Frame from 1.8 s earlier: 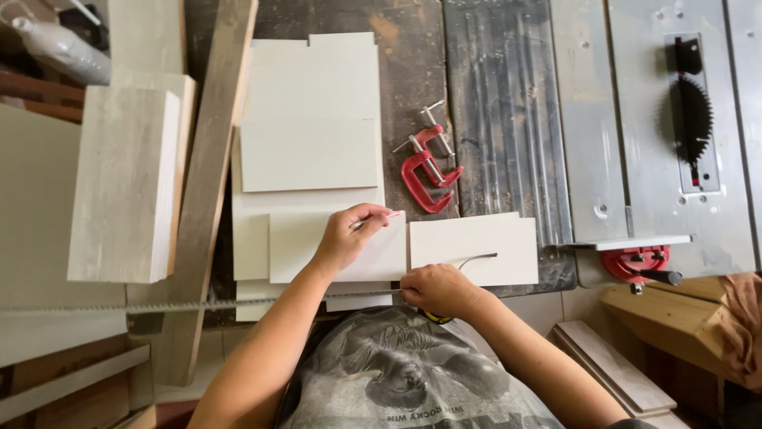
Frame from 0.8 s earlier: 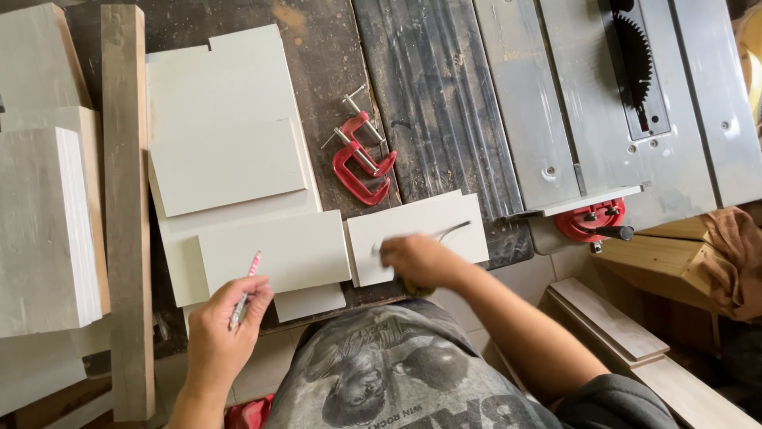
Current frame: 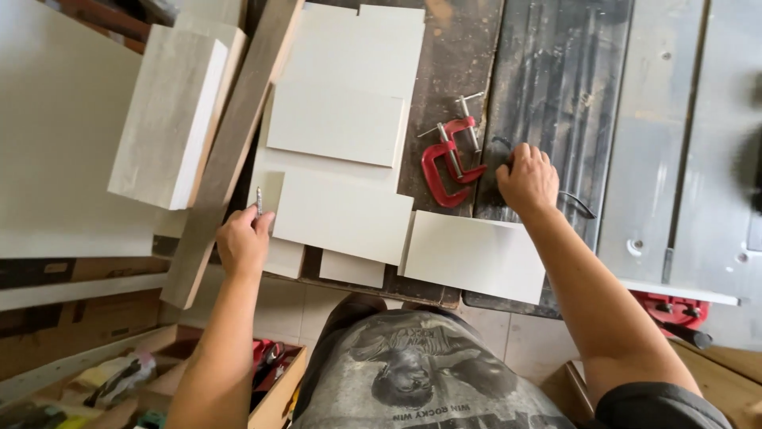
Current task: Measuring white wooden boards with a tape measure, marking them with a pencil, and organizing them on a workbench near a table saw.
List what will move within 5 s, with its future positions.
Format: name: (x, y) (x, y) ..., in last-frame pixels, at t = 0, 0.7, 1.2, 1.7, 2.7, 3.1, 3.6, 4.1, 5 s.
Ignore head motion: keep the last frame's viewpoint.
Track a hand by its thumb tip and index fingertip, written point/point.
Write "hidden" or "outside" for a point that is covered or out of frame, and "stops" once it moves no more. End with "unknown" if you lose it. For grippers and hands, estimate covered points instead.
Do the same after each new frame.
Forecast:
yellow and black tape measure: (514, 185) (520, 190) (520, 190) (520, 190) (520, 190) (520, 190) (520, 190) (520, 190) (528, 194)
small white board: (343, 218) (339, 220) (419, 258) (471, 256) (473, 251) (475, 253) (517, 284) (577, 319) (671, 283)
left hand: (272, 215)/(258, 210) (316, 258)/(341, 189) (393, 292)/(416, 239) (437, 298)/(472, 230) (442, 296)/(473, 225) (444, 293)/(476, 229) (489, 335)/(518, 263) (531, 359)/(585, 292) (582, 212)/(574, 195)
right hand: (502, 170)/(515, 163) (428, 290)/(432, 287) (483, 341)/(484, 342) (545, 294)/(538, 290) (539, 286)/(529, 283) (536, 299)/(528, 293) (551, 362)/(544, 342) (589, 383)/(594, 351) (701, 317)/(690, 307)

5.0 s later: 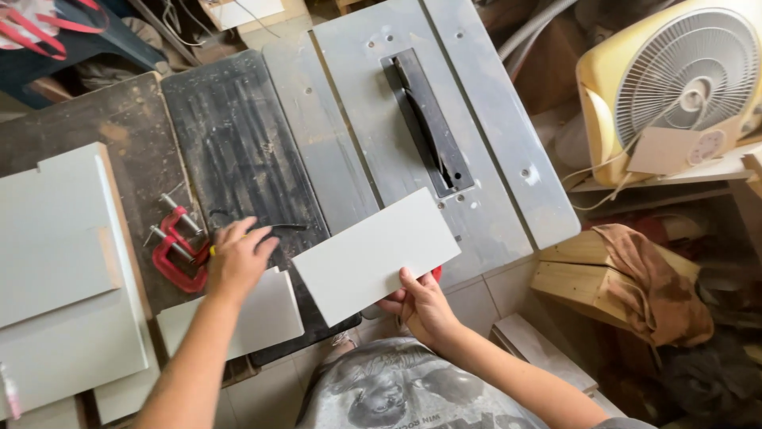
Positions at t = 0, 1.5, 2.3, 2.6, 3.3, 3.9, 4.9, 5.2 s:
small white board: (376, 256) (395, 228) (404, 221) (405, 216) (405, 211) (405, 211) (399, 203) (398, 197)
red miter gauge: (431, 275) (409, 282) (403, 279) (400, 275) (398, 270) (399, 266) (393, 256) (391, 252)
left hand: (275, 240)/(267, 228) (413, 268)/(380, 210) (408, 270)/(396, 205) (408, 266)/(397, 201) (402, 260)/(397, 197) (415, 258)/(406, 200) (410, 246)/(401, 194) (408, 240)/(400, 189)
right hand: (405, 272)/(401, 266) (419, 307)/(430, 268) (419, 313)/(430, 266) (421, 310)/(428, 263) (414, 310)/(425, 256) (410, 291)/(422, 255) (401, 279)/(418, 246) (397, 276)/(414, 242)

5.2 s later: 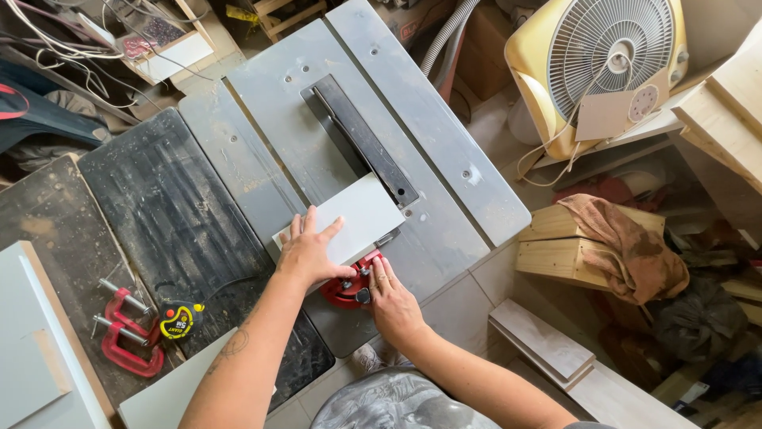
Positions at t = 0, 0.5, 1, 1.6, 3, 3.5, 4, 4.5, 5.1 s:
small white board: (339, 230) (334, 221) (328, 211) (323, 203) (314, 187) (290, 207) (271, 296) (242, 328) (155, 212)
red miter gauge: (352, 281) (347, 274) (340, 266) (336, 259) (326, 242) (327, 240) (332, 235) stops
left hand: (358, 273)/(341, 221) (352, 265)/(337, 214) (345, 254)/(330, 203) (339, 244)/(325, 195) (329, 227)/(314, 178) (278, 206)/(260, 190) (261, 327)/(267, 332) (220, 400)/(216, 409) outside
right hand: (360, 306)/(369, 270) (356, 299)/(364, 261) (346, 289)/(356, 251) (342, 280)/(352, 243) (332, 264)/(342, 226) (335, 263)/(342, 225) (342, 275)/(335, 252) (297, 300)/(288, 272) (189, 188)/(177, 174)

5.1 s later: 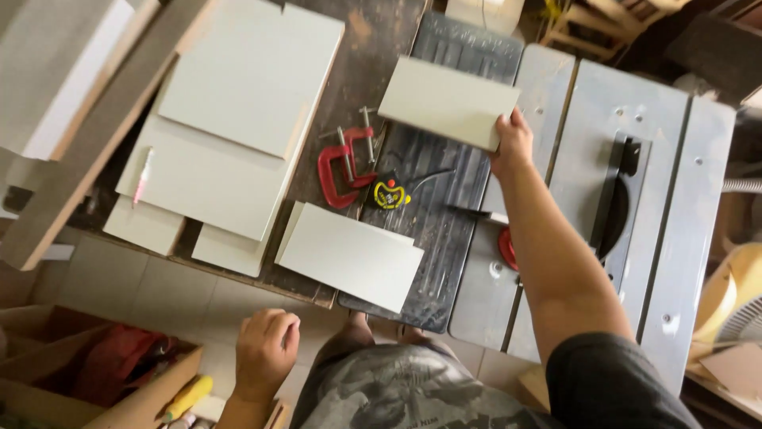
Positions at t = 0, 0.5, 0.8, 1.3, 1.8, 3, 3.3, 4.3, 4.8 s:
small white board: (351, 257) (351, 257) (353, 257) (416, 275) (524, 287) (544, 266) (546, 267) (551, 270) (552, 270)
red miter gauge: (512, 244) (512, 244) (512, 244) (516, 275) (505, 323) (507, 312) stops
left hand: (289, 322)/(293, 327) (335, 298)/(370, 231) (330, 282)/(377, 232) (387, 323)/(415, 240) (539, 295)/(530, 286) (531, 314)/(555, 246) (529, 314)/(556, 249) (531, 318)/(562, 261) (532, 318)/(562, 261)
right hand: (500, 118)/(502, 98) (482, 197)/(490, 184) (505, 281)/(541, 278) (515, 286)/(526, 287) (501, 348)/(521, 337) (512, 337)/(531, 319) (512, 336)/(532, 319) (522, 343)/(536, 326) (523, 346)/(533, 325)

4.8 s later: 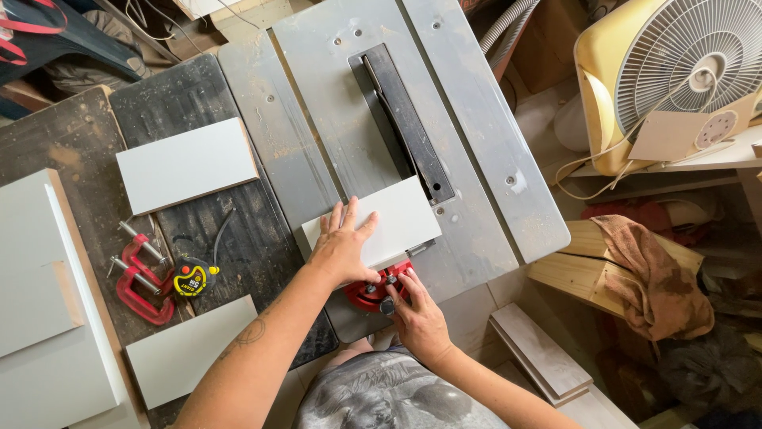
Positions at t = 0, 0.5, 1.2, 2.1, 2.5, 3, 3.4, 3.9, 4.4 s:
small white board: (370, 228) (371, 224) (369, 219) (365, 208) (363, 203) (360, 194) (355, 187) (351, 175) (346, 164)
red miter gauge: (379, 287) (377, 284) (375, 278) (370, 267) (368, 261) (365, 252) (362, 244) (357, 233) (352, 220)
left hand: (379, 284)/(374, 213) (378, 279)/(375, 209) (377, 273)/(372, 203) (373, 262)/(368, 193) (371, 257)/(365, 187) (366, 247)/(361, 183) (363, 239)/(358, 176) (358, 227)/(353, 164) (353, 215)/(349, 153)
right hand: (399, 308)/(388, 287) (397, 304)/(388, 284) (391, 298)/(385, 278) (386, 290)/(381, 267) (380, 285)/(378, 261) (372, 277)/(373, 251) (367, 271)/(370, 243) (362, 261)/(365, 232) (357, 249)/(359, 220)

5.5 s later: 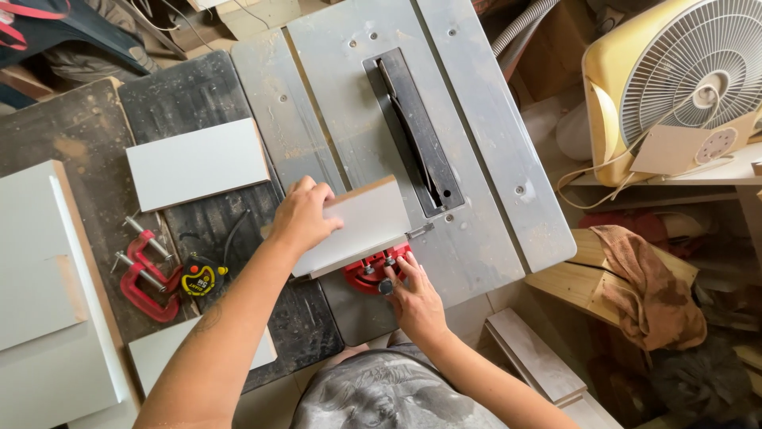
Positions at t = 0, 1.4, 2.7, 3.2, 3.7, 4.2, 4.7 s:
small white board: (348, 229) (258, 346) (213, 210) (200, 160) stops
small white board: (200, 354) (200, 354) (200, 354) (200, 354) (200, 350) (285, 371) (322, 218)
red miter gauge: (377, 268) (382, 260) (382, 260) (382, 260) (382, 260) (382, 260) (372, 253)
left hand: (342, 227)/(329, 203) (206, 407)/(161, 367) (198, 420)/(175, 403) outside/(175, 428) (208, 396)/(188, 324) (261, 388)/(254, 373) (317, 203)/(316, 184)
right hand: (386, 294)/(386, 267) (353, 350)/(337, 323) (293, 203)/(287, 193) (262, 153)/(272, 152) (320, 309)/(317, 299) (323, 363)/(338, 355) (374, 300)/(386, 268)

